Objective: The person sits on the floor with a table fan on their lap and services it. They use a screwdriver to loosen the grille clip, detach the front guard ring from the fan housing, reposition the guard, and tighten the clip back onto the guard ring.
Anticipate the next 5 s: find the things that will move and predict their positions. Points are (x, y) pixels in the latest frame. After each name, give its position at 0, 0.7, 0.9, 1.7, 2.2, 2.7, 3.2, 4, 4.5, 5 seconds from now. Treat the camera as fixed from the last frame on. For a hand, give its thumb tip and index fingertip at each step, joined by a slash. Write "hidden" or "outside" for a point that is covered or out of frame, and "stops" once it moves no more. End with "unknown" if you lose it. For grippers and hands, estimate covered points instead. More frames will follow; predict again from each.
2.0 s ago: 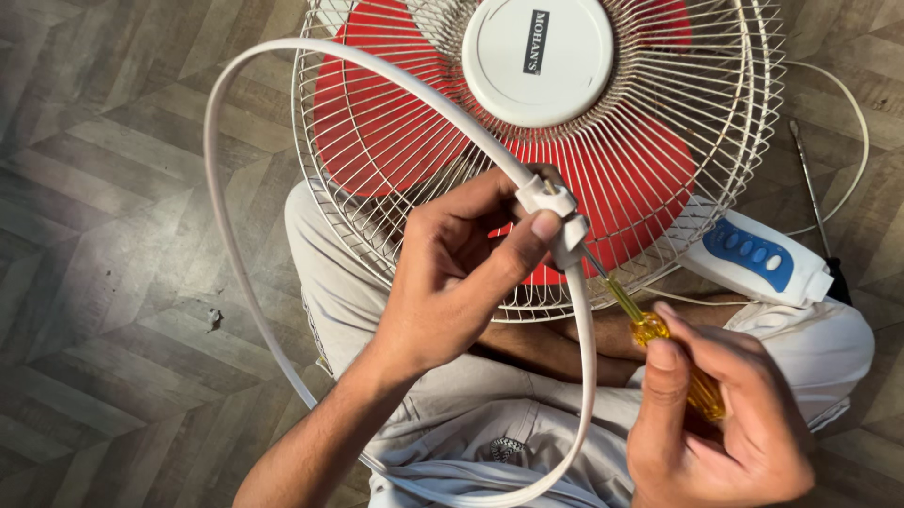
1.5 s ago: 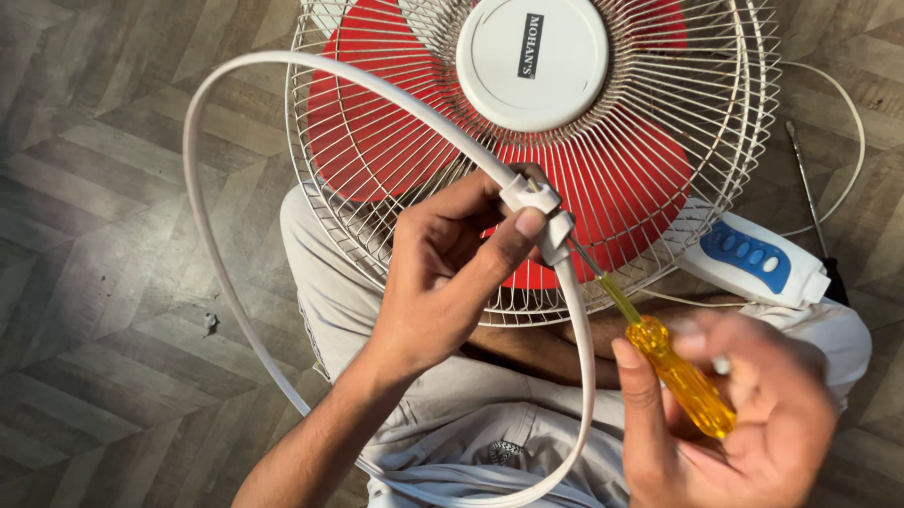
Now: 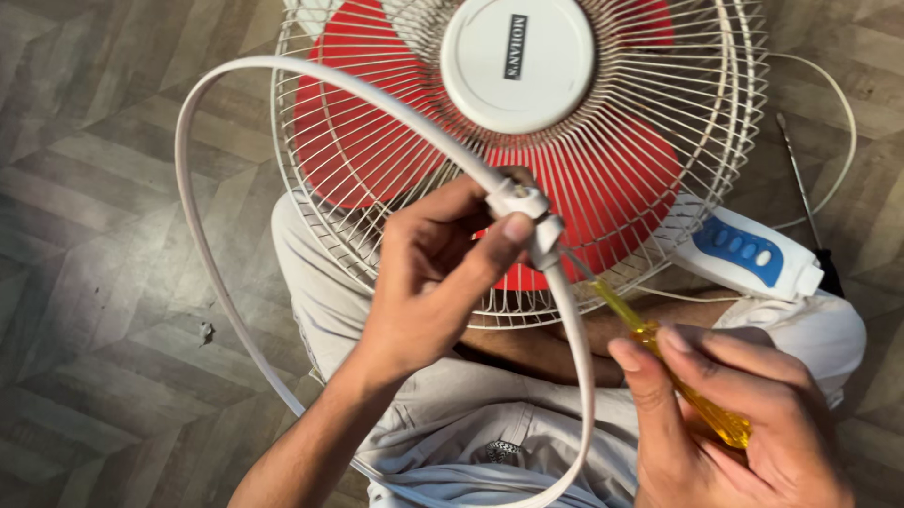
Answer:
white plastic guard ring with clip: (381, 282) (385, 286) (383, 290) (395, 288) (392, 291) (396, 290) (392, 293) (391, 294) (385, 302) (383, 293)
yellow-handled screwdriver: (655, 344) (637, 323) (631, 322) (645, 319) (645, 327) (648, 331) (651, 326) (645, 330) (623, 298) (635, 305)
left hand: (519, 230)/(537, 204) (511, 215)/(523, 192) (508, 212)/(523, 187) (519, 220)/(532, 189) (521, 221)/(533, 189) (522, 221)/(537, 192) (523, 223)/(538, 201) (523, 219)/(537, 205) (530, 222)/(548, 209) (538, 217)/(557, 207)
right hand: (626, 344)/(674, 355) (627, 320)/(661, 316) (603, 320)/(640, 327) (610, 301)/(656, 314) (639, 309)/(662, 290) (616, 318)/(708, 305) (634, 320)/(694, 281) (611, 317)/(683, 304) (561, 338)/(597, 288) (576, 320)/(594, 314)

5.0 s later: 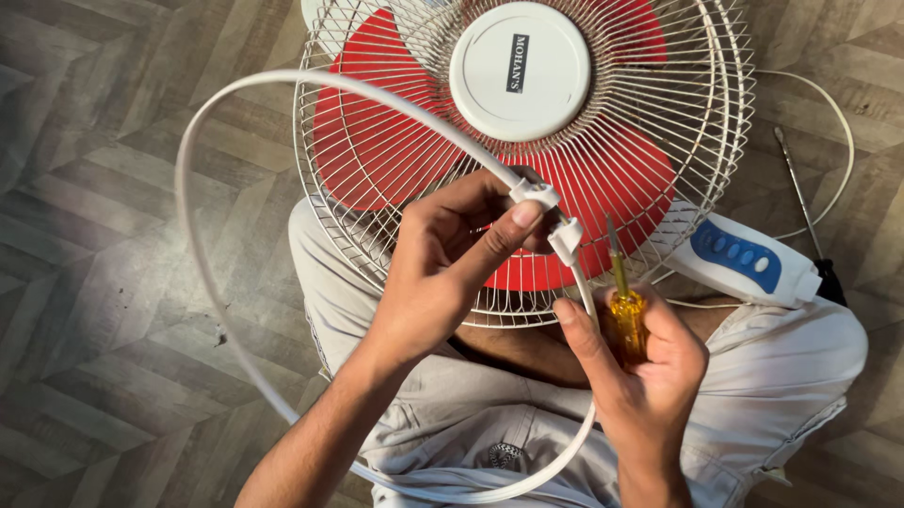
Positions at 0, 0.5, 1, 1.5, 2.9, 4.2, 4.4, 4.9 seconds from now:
white plastic guard ring with clip: (386, 286) (433, 293) (440, 290) (428, 242) (498, 113) (495, 105) (500, 107) (502, 93)
yellow-handled screwdriver: (624, 301) (673, 201) (687, 215) (728, 188) (787, 29) (794, 29) (815, 31) (799, 53)
wire front fan grille with white cap: (520, 72) (520, 72) (520, 72) (520, 72) (520, 72) (494, 90) (498, 82) (502, 74)
left hand: (529, 213)/(548, 205) (625, 247)/(624, 224) (367, 298)/(367, 267) (211, 324)/(234, 304) (268, 156)/(276, 144) (255, 152)/(272, 140) (255, 154)/(269, 141) (286, 201)/(288, 180)
right hand: (569, 316)/(586, 310) (637, 207)/(639, 191) (655, 222)/(659, 216) (704, 183)/(697, 202) (753, 26)/(744, 47) (755, 28)/(756, 48) (774, 29)/(768, 58) (763, 44)/(759, 62)

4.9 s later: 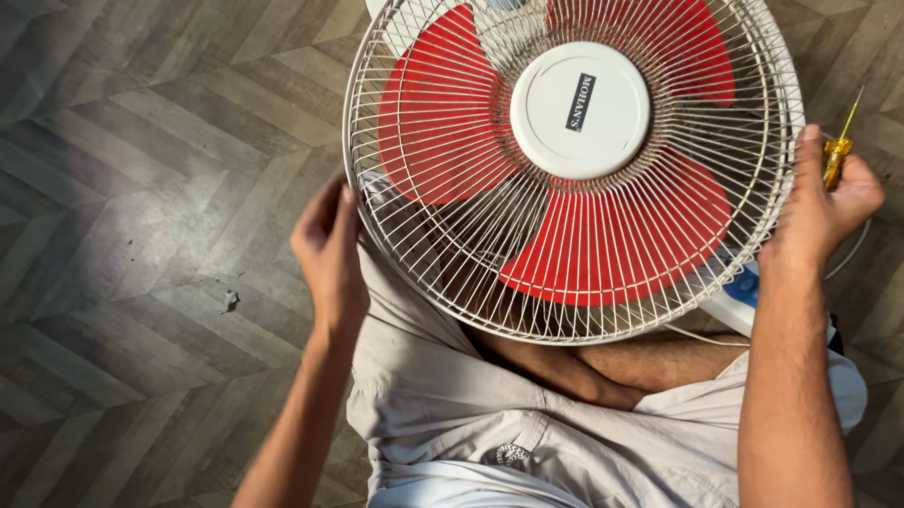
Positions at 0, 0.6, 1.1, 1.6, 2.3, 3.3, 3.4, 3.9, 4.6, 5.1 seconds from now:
yellow-handled screwdriver: (838, 148) (838, 147) (835, 151) (849, 150) (849, 146) (856, 137) (871, 126) (842, 146) (840, 148) (853, 157)
left hand: (348, 186)/(349, 166) (367, 223)/(359, 200) (370, 219)/(364, 196) (367, 225)/(359, 196) (363, 221)/(358, 196) (365, 220)/(354, 197) (363, 221)/(354, 196) (369, 217)/(363, 192) (365, 211)/(359, 187) (367, 210)/(359, 184)
right hand: (807, 134)/(800, 149) (806, 138)/(797, 148) (807, 141)/(797, 142) (823, 143)/(804, 150) (818, 137)/(803, 149) (827, 128)/(806, 146) (839, 123)/(816, 148) (816, 130)/(799, 149) (811, 138)/(796, 156) (820, 147)/(800, 159)

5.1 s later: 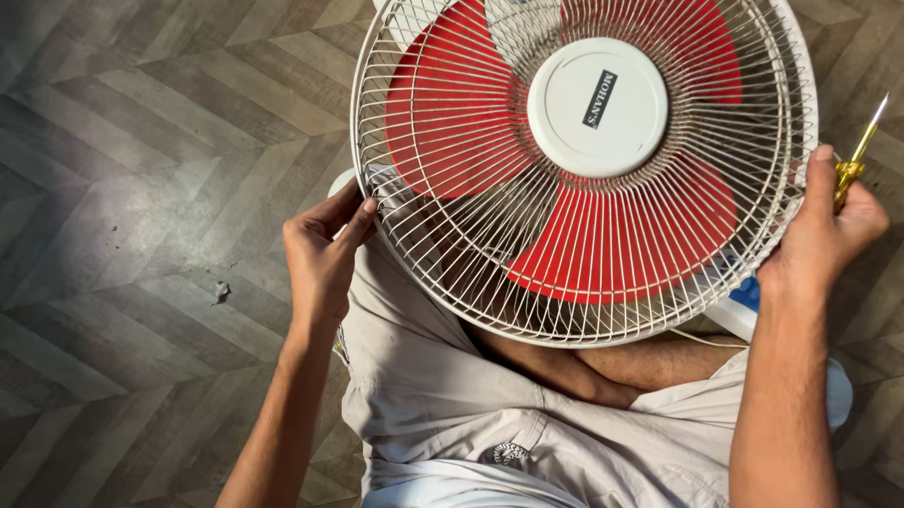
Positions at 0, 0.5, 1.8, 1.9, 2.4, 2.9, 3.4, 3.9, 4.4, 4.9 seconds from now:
white plastic guard ring with clip: (585, 130) (581, 129) (560, 156) (560, 161) (562, 165) (562, 171) (560, 173) (548, 184) (549, 174) (598, 181)
yellow-handled screwdriver: (850, 169) (846, 171) (843, 75) (835, 36) outside outside outside (780, 11) outside outside
wire front fan grille with white cap: (597, 107) (593, 108) (578, 149) (579, 155) (584, 163) (584, 170) (576, 171) (565, 164) (572, 177) (602, 275)
left hand: (371, 203)/(363, 176) (364, 197)/(360, 174) outside outside outside outside outside outside outside (452, 1)/outside
right hand: (819, 158)/(798, 169) (816, 157)/(800, 177) (781, 83)/(800, 108) (769, 56)/(790, 70) outside (739, 6)/outside (747, 4)/outside (744, 51)/(760, 35) (765, 48)/(787, 22) (861, 163)/outside

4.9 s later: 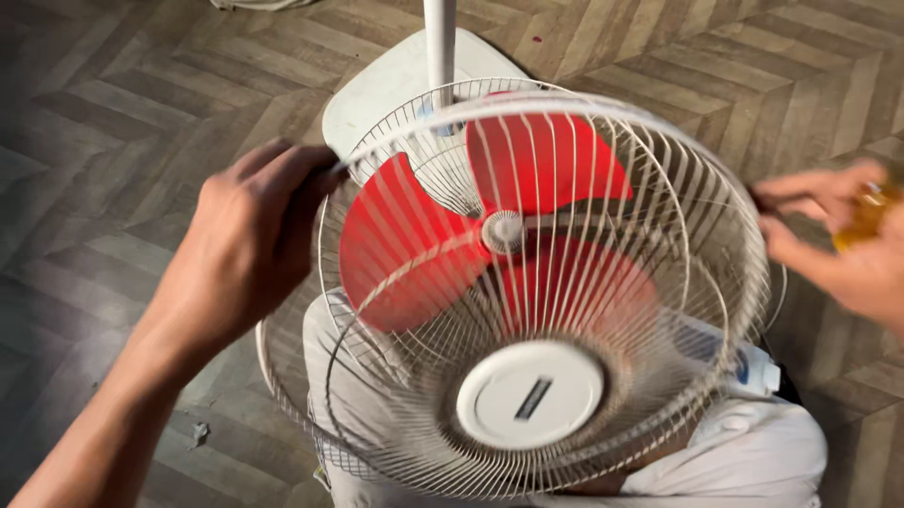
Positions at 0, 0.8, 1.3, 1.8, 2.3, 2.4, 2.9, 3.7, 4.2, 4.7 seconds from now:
white plastic guard ring with clip: (511, 294) (567, 379) (549, 348) (488, 287) (468, 294) (467, 294) (466, 295) (529, 339) (455, 341) (441, 339)
yellow-handled screwdriver: (873, 209) outside outside (700, 125) (664, 108) (671, 104) (684, 121) (746, 431) (642, 340) (607, 305)
wire front fan grille with white cap: (530, 388) (547, 500) (531, 463) (480, 298) (452, 274) (447, 268) (443, 267) (380, 304) (322, 348) (312, 347)
left hand: (327, 184)/(335, 162) (418, 348)/(475, 294) (418, 188)/(441, 152) outside/(560, 496) (626, 498)/(592, 404) (626, 468)/(620, 404) (669, 340)/(694, 349) (606, 240)/(681, 225) (510, 207)/(550, 182) (491, 199)/(529, 169)
right hand: (765, 229)/(803, 204) (858, 361)/outside (836, 310)/(888, 287) (653, 162)/(679, 149) (630, 148)/(648, 133) (630, 147)/(648, 131) (634, 149)/(660, 138) (726, 457)/(756, 401) (639, 386)/(675, 361) (596, 352)/(594, 321)

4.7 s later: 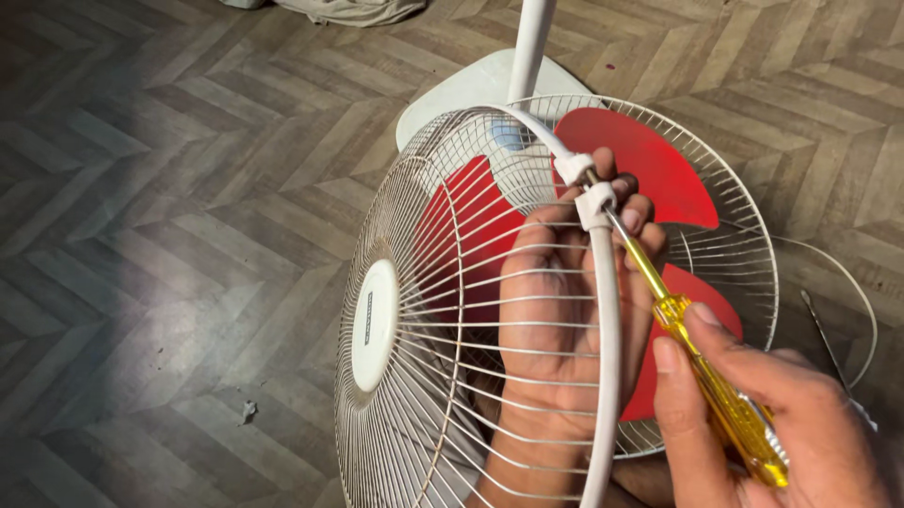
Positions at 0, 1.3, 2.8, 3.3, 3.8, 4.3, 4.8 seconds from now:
white plastic guard ring with clip: (501, 332) (507, 328) (520, 318) stops
yellow-handled screwdriver: (678, 319) (655, 325) (713, 350) (738, 363) (743, 367) (716, 385) (732, 388)
left hand: (563, 196)/(607, 167) (549, 212)/(592, 174) (579, 222)/(623, 216) (591, 235)/(630, 228) (596, 232)/(633, 235) (608, 245)/(643, 245) (603, 243)/(636, 248)
right hand: (663, 368)/(662, 335) (641, 359)/(670, 327) (731, 376)/(737, 362) (751, 385)/(772, 383) (751, 389)/(772, 382) (761, 394)/(781, 385) (724, 428)/(754, 419)

